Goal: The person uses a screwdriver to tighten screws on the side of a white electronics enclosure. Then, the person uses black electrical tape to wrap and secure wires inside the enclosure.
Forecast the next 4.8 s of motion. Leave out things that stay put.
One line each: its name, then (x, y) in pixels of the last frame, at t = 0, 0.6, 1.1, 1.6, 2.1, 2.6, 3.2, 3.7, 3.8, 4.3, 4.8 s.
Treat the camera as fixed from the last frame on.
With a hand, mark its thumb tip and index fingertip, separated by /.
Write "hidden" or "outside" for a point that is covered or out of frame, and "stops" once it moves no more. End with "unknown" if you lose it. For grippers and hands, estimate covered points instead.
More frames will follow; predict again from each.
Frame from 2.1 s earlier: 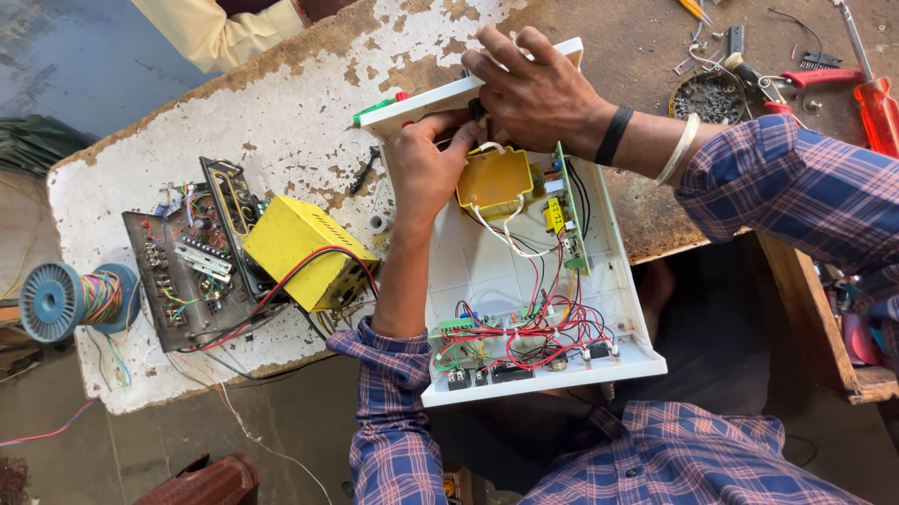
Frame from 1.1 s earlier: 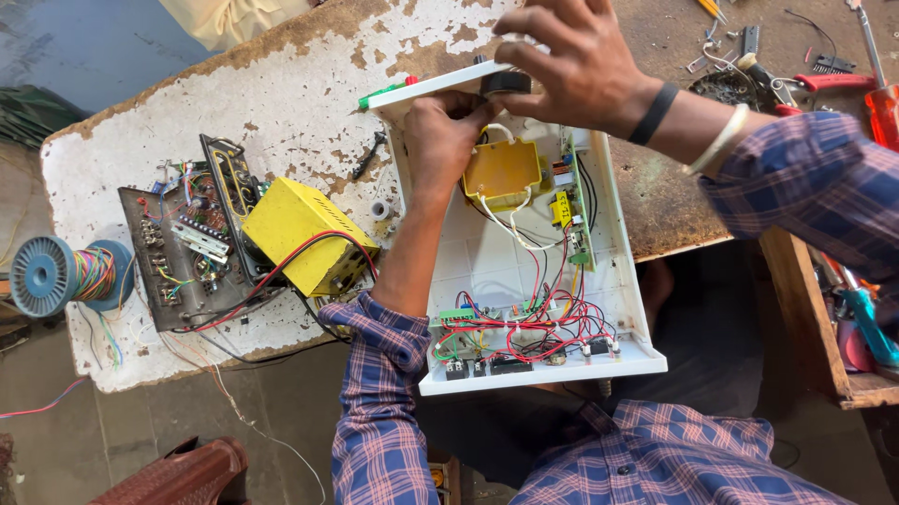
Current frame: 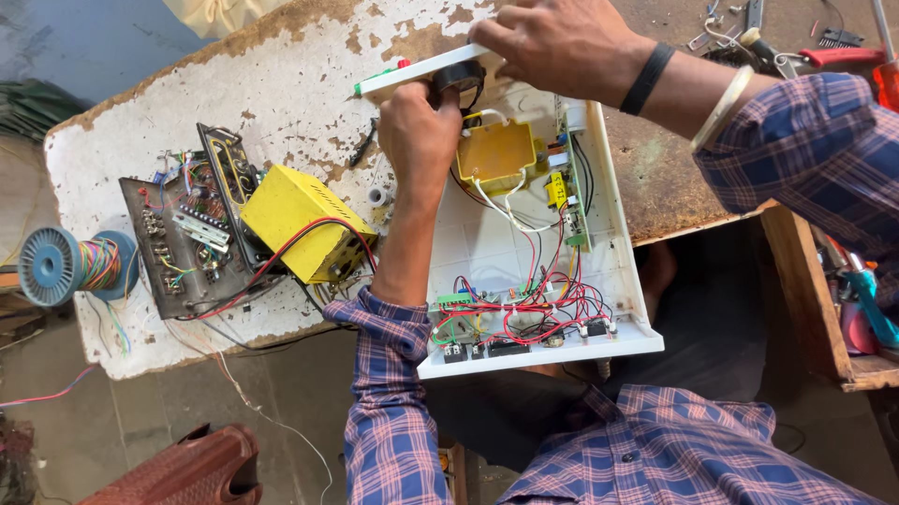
black electrical tape roll: (458, 77) hidden hidden hidden (497, 90) (499, 82) (495, 62) (509, 59) (508, 54) (501, 54) (494, 53)
left hand: (453, 85)/(437, 101) (472, 98)/(470, 86) (461, 92)/(456, 93) (461, 94)/(457, 89) (460, 99)/(472, 99) (469, 104)/(473, 89) (484, 85)/(485, 79) (481, 82)/(482, 75) (481, 86)/(482, 75) (487, 79)/(484, 80) (481, 64)/(464, 59)
right hand: (494, 79)/(488, 37) (486, 84)/(511, 50) (494, 72)/(510, 40) (499, 75)/(506, 45) (500, 108)/(521, 78) (504, 96)/(531, 64) (506, 74)/(516, 55) (529, 66)/(525, 40) (531, 59)/(526, 37) (492, 71)/(487, 60) (515, 63)/(508, 3)

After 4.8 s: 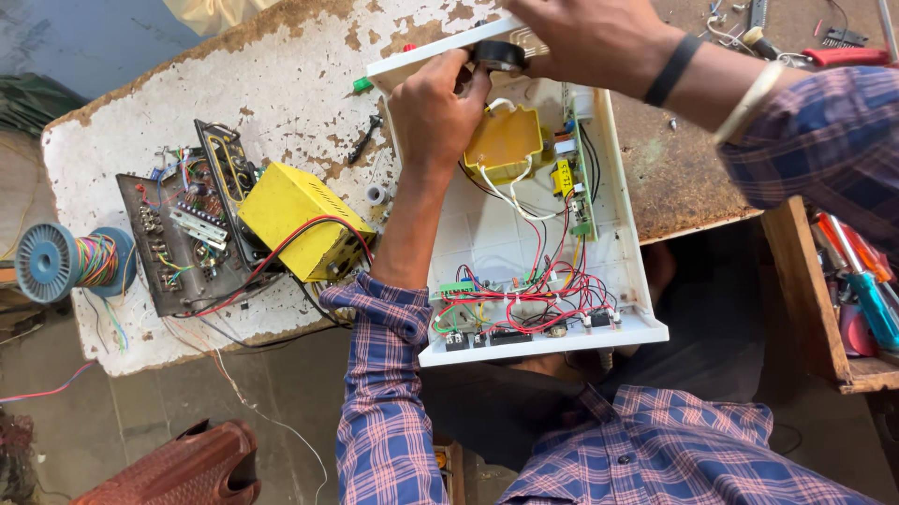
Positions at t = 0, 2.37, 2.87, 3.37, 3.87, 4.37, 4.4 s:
left hand: (485, 67)/(468, 62) (458, 87)/(473, 69) (453, 98)/(470, 58) (460, 89)/(456, 71) (469, 75)/(440, 86) (466, 93)/(447, 104) (467, 92)/(447, 105)
right hand: (519, 65)/(513, 6) (486, 57)/(496, 32) (489, 64)/(502, 41) unknown

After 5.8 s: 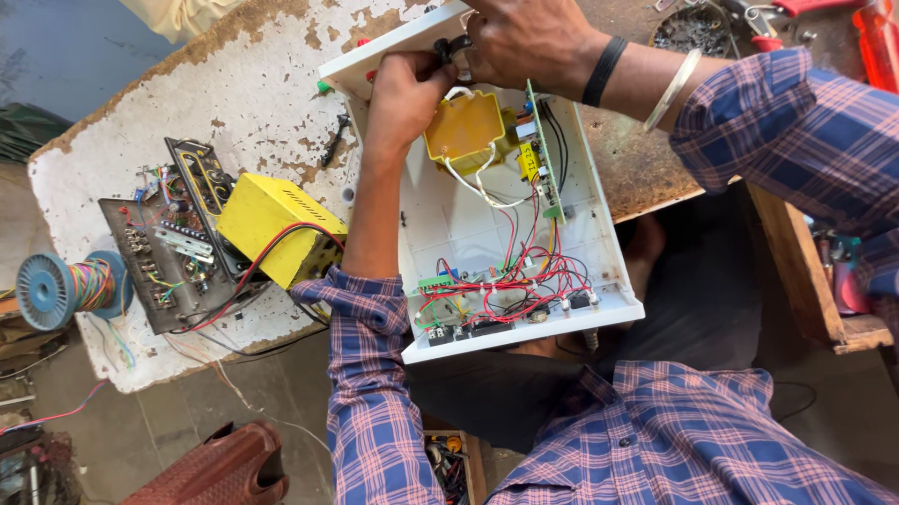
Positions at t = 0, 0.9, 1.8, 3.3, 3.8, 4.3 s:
black electrical tape roll: (461, 45) (471, 27) hidden (451, 60) hidden hidden
left hand: (453, 67)/(453, 70) (453, 56)/(424, 58) (447, 53)/(425, 17) (438, 41)/(431, 35) (436, 33)/(430, 20) (438, 32)/(428, 37)
right hand: (471, 68)/(496, 36) (475, 37)/(486, 9) (457, 56)/(440, 46) (424, 43)/(419, 28) (426, 38)/(423, 16) unknown

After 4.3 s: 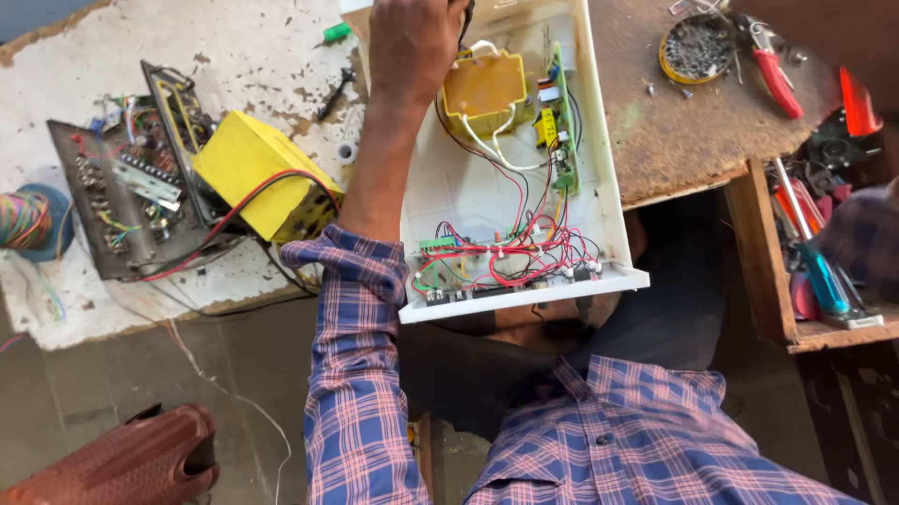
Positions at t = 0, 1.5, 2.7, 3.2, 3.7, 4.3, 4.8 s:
white electronics enclosure: (500, 154) (513, 163) (525, 160) (520, 167) (568, 175) (560, 186) (560, 186)
black electrical tape roll: hidden (792, 89) (832, 81) (674, 324) (823, 221) (685, 263) (642, 238)
left hand: (464, 1)/(454, 4) (464, 18)/(432, 16) (414, 24)/outside (387, 23)/(387, 27) (405, 73)/(398, 71) (615, 309)/(603, 251) (608, 279)/(581, 244)

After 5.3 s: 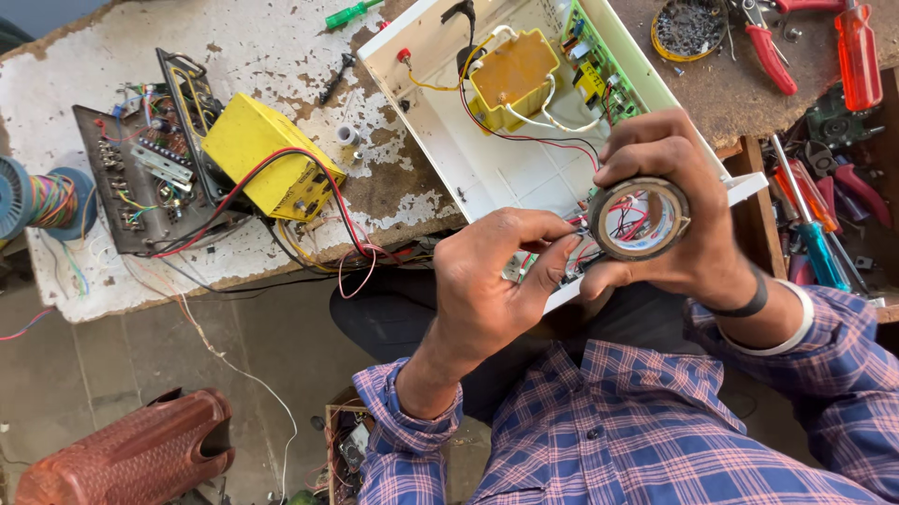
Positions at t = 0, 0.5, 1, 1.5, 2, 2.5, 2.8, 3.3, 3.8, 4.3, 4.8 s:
black electrical tape roll: (638, 219) (584, 293) (510, 197) (419, 55) (432, 59) hidden hidden hidden hidden hidden (426, 89)
left hand: (578, 241)/(562, 226) (539, 335)/(526, 320) (473, 246)/(456, 247) (415, 83)/(424, 78) (424, 110)/(422, 86) (468, 118)/(456, 105) (470, 118)/(463, 104) (472, 114)/(467, 104) (473, 116)/(466, 121) (460, 111)/(466, 98) (421, 97)/(440, 88)
right hand: (587, 297)/(608, 170) (573, 331)/(585, 250) (500, 231)/(529, 203) (429, 81)/(436, 59) (427, 78)/(432, 64) (430, 77)/(450, 67) (421, 83)/(441, 68) (406, 90)/(430, 75) (429, 83)/(441, 72) (441, 69)/(454, 72) (428, 65)/(452, 64)

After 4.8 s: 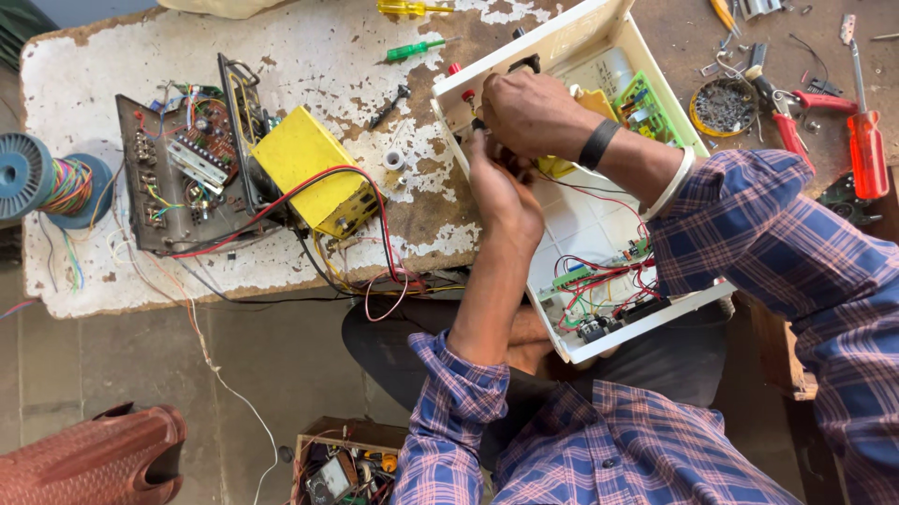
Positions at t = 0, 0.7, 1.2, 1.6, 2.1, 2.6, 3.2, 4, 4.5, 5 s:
black electrical tape roll: (479, 126) (475, 126) (470, 134) (472, 134) (476, 101) (479, 89) (474, 95) (474, 108) (474, 117) (467, 122)
left hand: (478, 132)/(496, 127) (488, 149)/(463, 125) (485, 138)/(459, 130) (485, 141)/(463, 141) (479, 104)/(450, 97) (493, 136)/(466, 133) (508, 125)/(467, 137) (486, 138)/(475, 149) (491, 136)/(475, 143) (503, 133)/(480, 140)
right hand: (486, 106)/(507, 109) (484, 108)/(493, 113) (493, 106)/(504, 109) (499, 113)/(508, 111) (492, 124)/(504, 110) (472, 125)/(491, 98) (464, 123)/(483, 104) (487, 118)/(493, 82) (488, 118)/(488, 108) (468, 115)/(478, 113)

